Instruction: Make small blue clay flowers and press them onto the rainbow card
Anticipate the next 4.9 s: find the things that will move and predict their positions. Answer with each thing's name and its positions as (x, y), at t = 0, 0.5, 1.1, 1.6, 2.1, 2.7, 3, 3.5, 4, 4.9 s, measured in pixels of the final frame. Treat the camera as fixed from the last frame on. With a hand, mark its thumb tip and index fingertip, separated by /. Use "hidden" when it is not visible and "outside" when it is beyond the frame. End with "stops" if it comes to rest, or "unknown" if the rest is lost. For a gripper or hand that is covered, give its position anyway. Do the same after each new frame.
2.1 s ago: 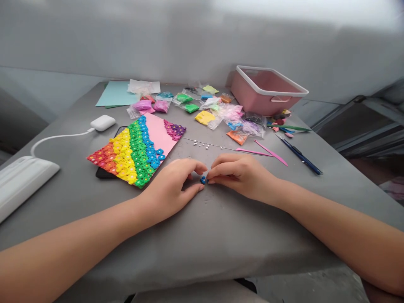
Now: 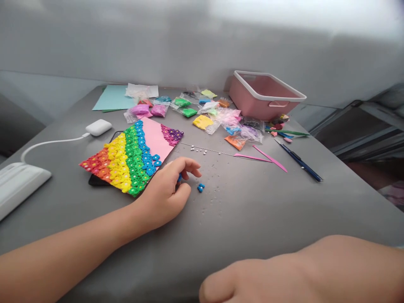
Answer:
small blue clay flower: (201, 188) (201, 188) (201, 188) (201, 188) (201, 188) (201, 188) (201, 188) (201, 187) (205, 182) (213, 193)
blue clay lump: (179, 179) (191, 174) (203, 181) (201, 177) (195, 173) (187, 178) (185, 174) (180, 180) (175, 187) (175, 194)
left hand: (182, 186)/(198, 171) (198, 179)/(194, 160) (203, 177)/(202, 167) (204, 176)/(198, 168) (206, 182)/(202, 168) (193, 160)/(197, 179) (190, 173)/(193, 169) (200, 185)/(204, 180) (206, 183)/(203, 181) (215, 190)/(209, 188)

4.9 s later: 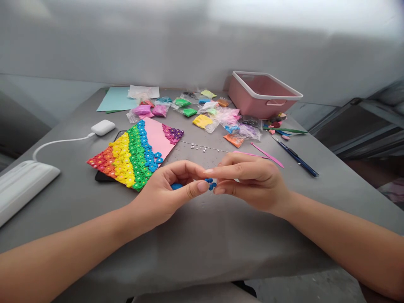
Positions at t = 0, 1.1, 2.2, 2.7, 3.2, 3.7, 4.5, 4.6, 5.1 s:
small blue clay flower: (211, 183) (210, 178) hidden (211, 190) (214, 194) (214, 194) (207, 186) (206, 187) (208, 182)
left hand: (213, 182)/(208, 181) (212, 181)/(203, 170) (214, 185)/(214, 173) (215, 187)/(214, 172) (216, 191)/(213, 176) (220, 192)/(211, 177) (210, 176)/(205, 168) (209, 176)/(204, 167) (214, 186)/(206, 165)
right hand: (215, 190)/(200, 182) (211, 181)/(209, 180) (211, 192)/(209, 188) (213, 190)/(212, 190) (213, 192)/(210, 193) (213, 192)/(209, 192) (206, 196)/(202, 179) (206, 198)/(202, 180) (207, 194)/(203, 182)

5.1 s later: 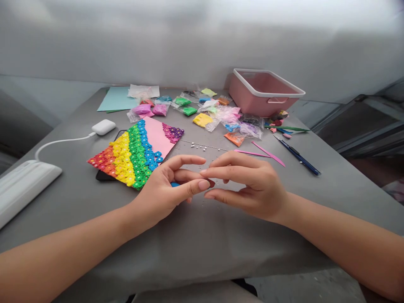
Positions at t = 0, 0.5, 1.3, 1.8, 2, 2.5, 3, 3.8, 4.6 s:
small blue clay flower: (208, 181) (210, 184) (212, 188) (215, 177) (219, 169) (219, 157) (206, 152) (160, 150) (160, 145)
blue clay lump: (175, 184) (177, 186) (177, 187) (167, 179) (130, 142) hidden hidden hidden hidden
rainbow flower card: (137, 151) (137, 151) (137, 151) (137, 151) (137, 151) (137, 152) (137, 158) (127, 160) (127, 160)
left hand: (214, 185)/(206, 164) (217, 189)/(210, 170) (215, 189)/(210, 167) (202, 165)/(200, 159) (168, 136)/(164, 137) (139, 131)/(125, 131) (140, 136)/(128, 131) (146, 142)/(149, 134) (147, 135)/(150, 133)
right hand: (207, 193)/(202, 181) (206, 197)/(201, 185) (207, 198)/(201, 187) (213, 179)/(206, 181) (216, 172)/(212, 171) (217, 161)/(216, 156) (204, 155)/(203, 147) (158, 150)/(156, 150) (158, 146)/(156, 143)

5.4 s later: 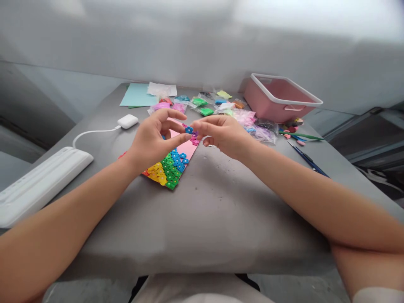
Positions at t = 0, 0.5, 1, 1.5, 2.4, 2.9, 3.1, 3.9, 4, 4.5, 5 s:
small blue clay flower: (189, 130) (200, 142) (208, 146) (211, 149) (211, 153) (208, 150) (206, 151) (207, 149) (206, 150) (183, 148) (180, 150)
left hand: (192, 139)/(185, 121) (204, 149)/(197, 131) (210, 143)/(205, 137) (212, 147)/(209, 139) (213, 150)/(212, 141) (210, 143)/(210, 140) (211, 142)/(209, 139) (213, 151)/(206, 135) (207, 144)/(204, 135) (167, 111)/(165, 103) (166, 112)/(164, 105)
right hand: (188, 125)/(191, 131) (196, 146)/(197, 142) (204, 149)/(202, 144) (205, 153)/(201, 151) (205, 155)/(201, 154) (205, 154)/(203, 149) (203, 159)/(203, 148) (205, 154)/(203, 149) (206, 152)/(204, 149) (182, 148)/(182, 147) (180, 149)/(179, 152)

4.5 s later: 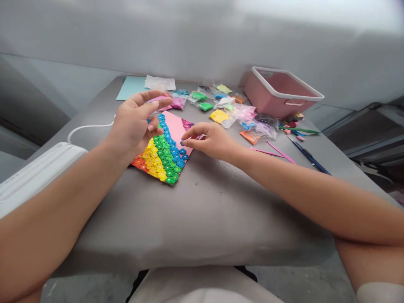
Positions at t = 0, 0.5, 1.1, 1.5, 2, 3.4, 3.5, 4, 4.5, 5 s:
blue clay lump: (150, 120) (148, 120) (149, 120) (148, 120) (147, 119) (163, 121) (162, 122) (175, 120) (176, 125) (182, 130)
left hand: (166, 104)/(164, 96) (165, 105)/(163, 97) (166, 104)/(163, 97) (167, 102)/(161, 96) (168, 103)/(160, 97) (171, 98)/(179, 113) (168, 102)/(178, 116) (177, 97)/(186, 122) (178, 113)/(188, 125) (185, 118)/(192, 130)
right hand: (182, 143)/(182, 142) (180, 145)/(179, 148) (180, 145)/(179, 149) (185, 138)/(179, 139) (189, 154)/(178, 149) (236, 137)/(232, 139) (236, 140)/(233, 141) (228, 143)/(223, 143) (224, 143)/(220, 145) (234, 159)/(229, 161)

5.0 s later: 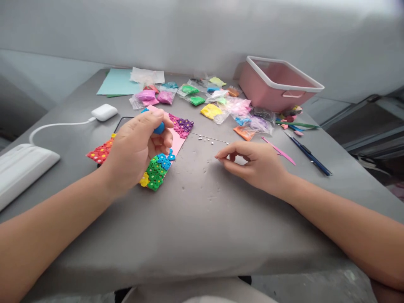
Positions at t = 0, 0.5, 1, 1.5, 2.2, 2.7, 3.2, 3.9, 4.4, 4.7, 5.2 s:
blue clay lump: (159, 128) (188, 174) (218, 221) (203, 148) (214, 167) (215, 170) (209, 167) (195, 153) stops
left hand: (163, 114)/(171, 128) (219, 221)/(209, 218) (226, 225)/(225, 216) (216, 148)/(208, 140) (226, 174)/(217, 154) (229, 165)/(217, 156) (225, 158)/(216, 153) (220, 155)/(208, 148) (223, 160)/(211, 153) (223, 156)/(210, 151) (221, 157)/(210, 151)
right hand: (224, 159)/(219, 161) (212, 168)/(212, 173) (210, 177)/(211, 179) (209, 189)/(203, 190) (218, 174)/(213, 171) (221, 166)/(224, 168) (231, 154)/(221, 160) (217, 170)/(213, 170) (218, 173)/(217, 174) (219, 170)/(217, 173) (217, 178)/(217, 179)

